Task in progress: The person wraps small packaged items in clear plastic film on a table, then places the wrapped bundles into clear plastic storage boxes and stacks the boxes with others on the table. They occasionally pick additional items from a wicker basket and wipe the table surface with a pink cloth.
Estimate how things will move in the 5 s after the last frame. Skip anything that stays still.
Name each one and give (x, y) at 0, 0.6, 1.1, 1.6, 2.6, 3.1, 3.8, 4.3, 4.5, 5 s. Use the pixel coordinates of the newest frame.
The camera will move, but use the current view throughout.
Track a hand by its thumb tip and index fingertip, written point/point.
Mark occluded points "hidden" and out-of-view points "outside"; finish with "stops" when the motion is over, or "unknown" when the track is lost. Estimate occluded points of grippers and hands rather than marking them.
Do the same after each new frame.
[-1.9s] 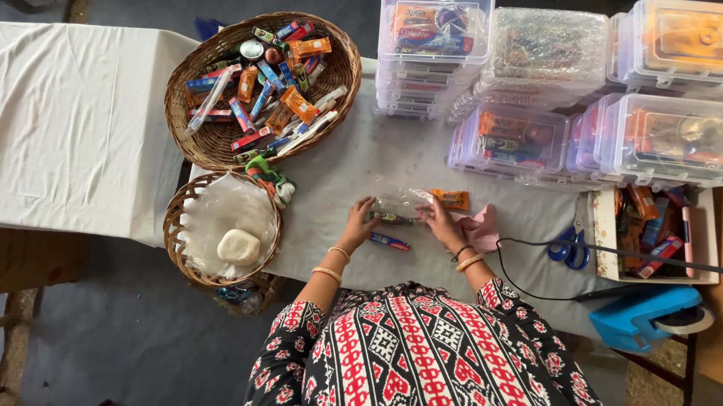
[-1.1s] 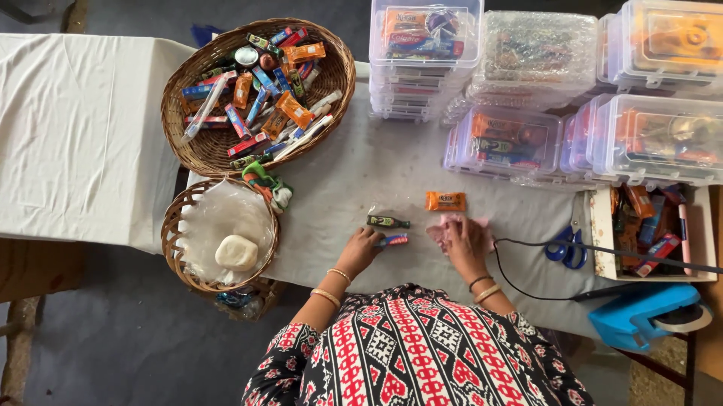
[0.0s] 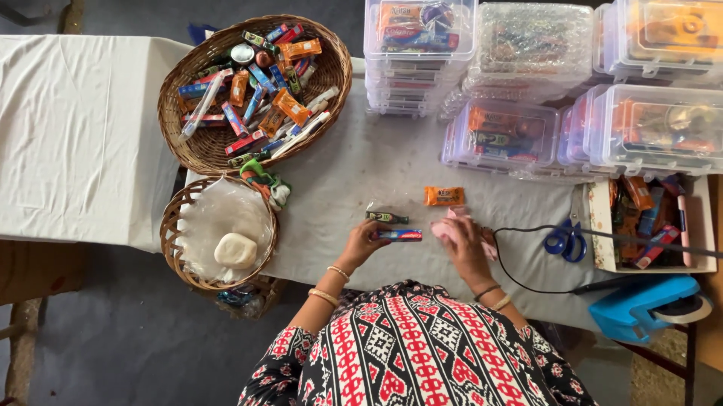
blue and red toothpaste box: (400, 235) (453, 213) (402, 210) (388, 211) stops
orange soap packet: (445, 196) (445, 196) (445, 196) (445, 196) (443, 200) (440, 210) (412, 200) (382, 195) stops
pink cloth: (454, 231) (465, 241) stops
left hand: (390, 243)/(388, 229) (368, 239)/(366, 216) (367, 242)/(369, 214) stops
right hand: (442, 238)/(445, 221) (473, 217)/(474, 212) (420, 210)/(423, 204) (412, 214)/(406, 205) (446, 210)/(451, 192) (439, 219)/(449, 205) (421, 205)/(430, 194) (425, 196)/(417, 191) (414, 195)/(407, 189) (473, 238)/(473, 216)

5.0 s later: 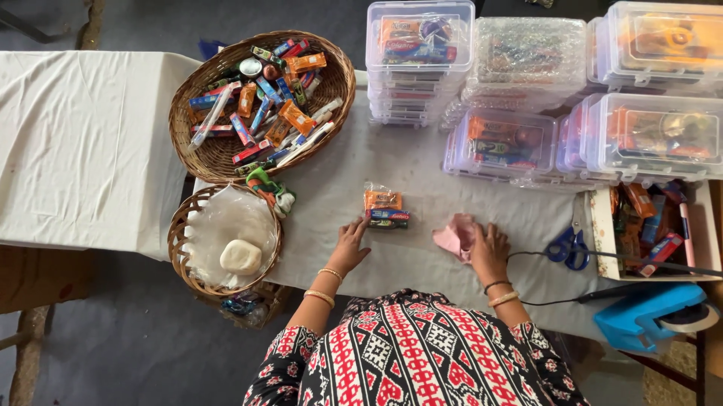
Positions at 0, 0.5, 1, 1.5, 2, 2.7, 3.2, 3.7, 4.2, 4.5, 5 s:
small round copper-brown container: (483, 232) (477, 218) (426, 205) (410, 200) (413, 200) (399, 200) (400, 194) stops
pink cloth: (456, 237) (456, 237) (456, 237) (456, 237) (456, 237) (456, 237) (456, 237) (467, 260) (490, 253) (482, 240) (494, 243)
right hand: (474, 245)/(474, 223) (462, 212)/(473, 210) (426, 204)/(428, 194) (418, 205)/(418, 195) (424, 202)/(423, 194) (414, 205)/(413, 198) (420, 207)/(414, 195) (456, 263)/(456, 246) (471, 258)/(479, 242) (449, 268)/(464, 241) (465, 263)/(490, 239)

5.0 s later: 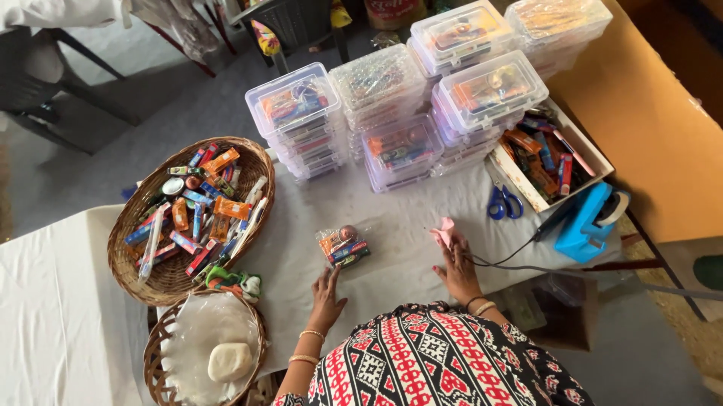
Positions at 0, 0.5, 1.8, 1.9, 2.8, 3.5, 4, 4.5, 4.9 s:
left hand: (346, 302)/(338, 265) (351, 296)/(344, 271) (362, 303)/(363, 278) (364, 300)/(364, 275) (362, 293)/(365, 271) (370, 296)/(372, 280) (377, 300)/(376, 290) (369, 314)/(367, 302) (368, 316)/(367, 305)
right hand: (433, 268)/(440, 238) (442, 271)/(443, 239) (709, 209)/outside (707, 212)/outside outside (533, 362)/(536, 363) (513, 348)/(522, 346) (530, 338)/(531, 336) (518, 344)/(517, 345)

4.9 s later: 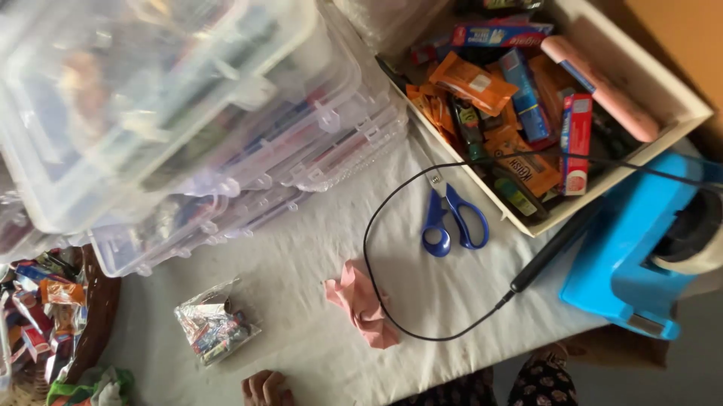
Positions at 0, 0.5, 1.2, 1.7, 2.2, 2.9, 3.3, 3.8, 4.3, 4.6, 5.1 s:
pink cloth: (360, 304) (360, 304) (329, 287) (362, 361) (364, 294) (195, 387) (186, 405) (252, 352) (321, 349) (341, 362) (368, 337)
clear plastic box with hinged lid: hidden (512, 385) outside outside outside outside outside outside (160, 388) (153, 403) (202, 372)
left hand: (287, 386)/(279, 375) outside/(270, 395) outside/(210, 385) outside/(196, 374) outside/(245, 367) (255, 368)/(238, 323) (262, 382)/(235, 330) (237, 362)/(230, 323) (196, 364)/(187, 336) (189, 374)/(183, 342) (222, 364)/(214, 329)
right hand: (535, 361)/(539, 355) (542, 379)/(539, 365) (333, 309)/(332, 293) (347, 372)/(335, 334) (358, 282)/(354, 262) outside/(195, 376) (201, 401)/(164, 365) (252, 339)/(235, 314) (325, 366)/(302, 364) (333, 326)/(316, 303) (376, 329)/(371, 314)

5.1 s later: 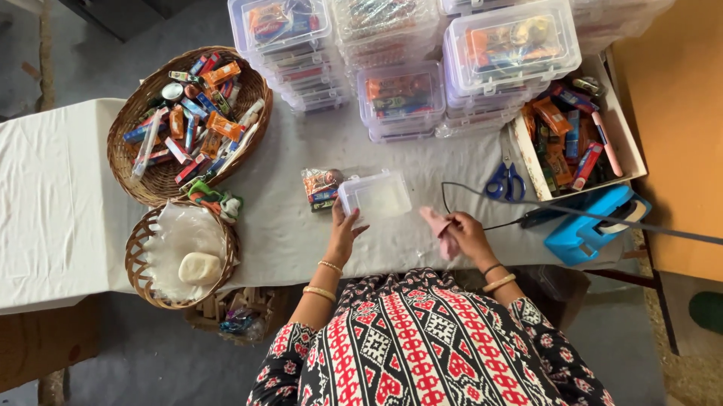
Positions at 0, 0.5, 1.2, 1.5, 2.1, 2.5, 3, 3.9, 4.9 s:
pink cloth: (441, 231) (415, 246) (327, 244) (262, 326) (397, 253) (432, 234) (453, 219) (443, 218) (409, 200)
left hand: (355, 210)/(342, 193) (415, 240)/(411, 220) (330, 264)/(331, 262) (322, 278)/(320, 276) (399, 249)/(400, 245) (355, 226)/(345, 217) (366, 220)/(349, 208) (372, 243)/(379, 209) (371, 231)/(367, 206)
right hand: (447, 229)/(446, 220) (418, 235)/(417, 229) (445, 224)/(445, 218) (419, 271)/(416, 261) (414, 258)/(408, 227) (437, 221)/(431, 206) (397, 208)/(394, 188) (432, 229)/(430, 204) (413, 187)/(412, 176)

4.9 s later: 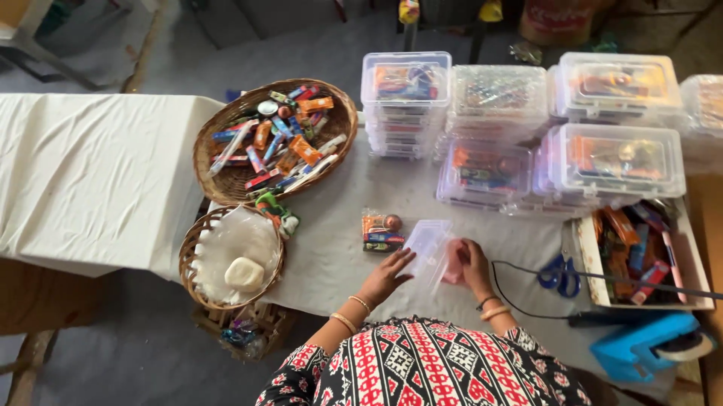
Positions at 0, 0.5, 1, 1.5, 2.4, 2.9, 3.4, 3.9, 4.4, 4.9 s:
clear plastic pouch: (383, 230) (383, 230) (383, 230) (383, 230) (383, 230) (383, 230) (383, 230) (383, 233) (384, 240) (364, 242)
blue and red toothpaste box: (384, 238) (384, 238) (384, 238) (384, 238) (384, 238) (384, 238) (384, 238) (392, 240) (392, 246) (368, 244)
pink cloth: (455, 262) (418, 246) (431, 265) (434, 266) (409, 283) (415, 277) (479, 252) (489, 256) stops
clear plastic box with hinged lid: (427, 255) (410, 256) (414, 265) (414, 256) (424, 251) (429, 246) (432, 252) (442, 257) (445, 259) (433, 245)
left hand: (415, 282)/(417, 256) (400, 257)/(406, 249) (387, 255)/(395, 247) (375, 248)/(390, 242) (381, 245)/(395, 241) (386, 237)/(397, 231) (392, 231)/(406, 231) (381, 228)/(369, 211) (401, 231)/(395, 217) (361, 224)/(361, 222)
right hand: (462, 249)/(462, 239) (413, 253)/(421, 236) (435, 265)/(433, 252) (435, 274)/(427, 273) (408, 286)/(408, 277) (419, 285)/(419, 280) (480, 262)/(486, 242) (466, 284)/(469, 256) (466, 294)/(479, 272) (451, 280)/(461, 262)

